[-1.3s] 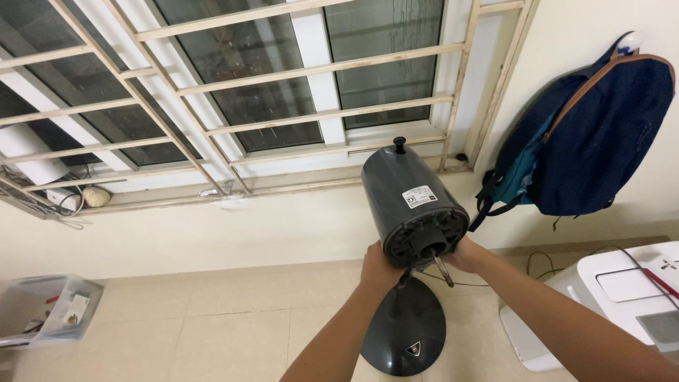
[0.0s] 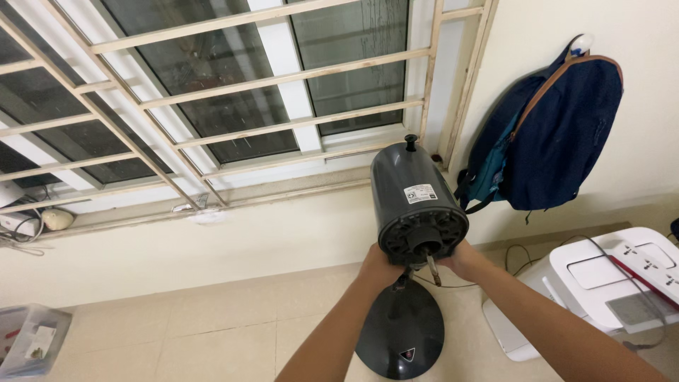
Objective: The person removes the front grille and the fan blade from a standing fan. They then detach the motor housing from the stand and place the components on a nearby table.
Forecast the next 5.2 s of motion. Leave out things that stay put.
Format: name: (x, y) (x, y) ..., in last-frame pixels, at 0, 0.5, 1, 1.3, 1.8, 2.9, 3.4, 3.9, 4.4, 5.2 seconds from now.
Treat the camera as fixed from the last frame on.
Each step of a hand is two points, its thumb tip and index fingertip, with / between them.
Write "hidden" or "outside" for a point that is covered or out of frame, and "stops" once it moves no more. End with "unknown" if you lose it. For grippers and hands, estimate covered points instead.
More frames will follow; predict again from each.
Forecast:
left hand: (409, 259)/(406, 246) (359, 178)/(347, 167) (398, 176)/(374, 158) (380, 177)/(368, 166) (273, 206)/(299, 191) (259, 196)/(292, 177) (372, 192)/(399, 156) outside outside outside
right hand: (445, 224)/(426, 228) (473, 154)/(437, 151) (437, 169)/(430, 153) (464, 163)/(445, 154) (588, 180)/(517, 175) (639, 231)/(561, 212) outside outside unknown

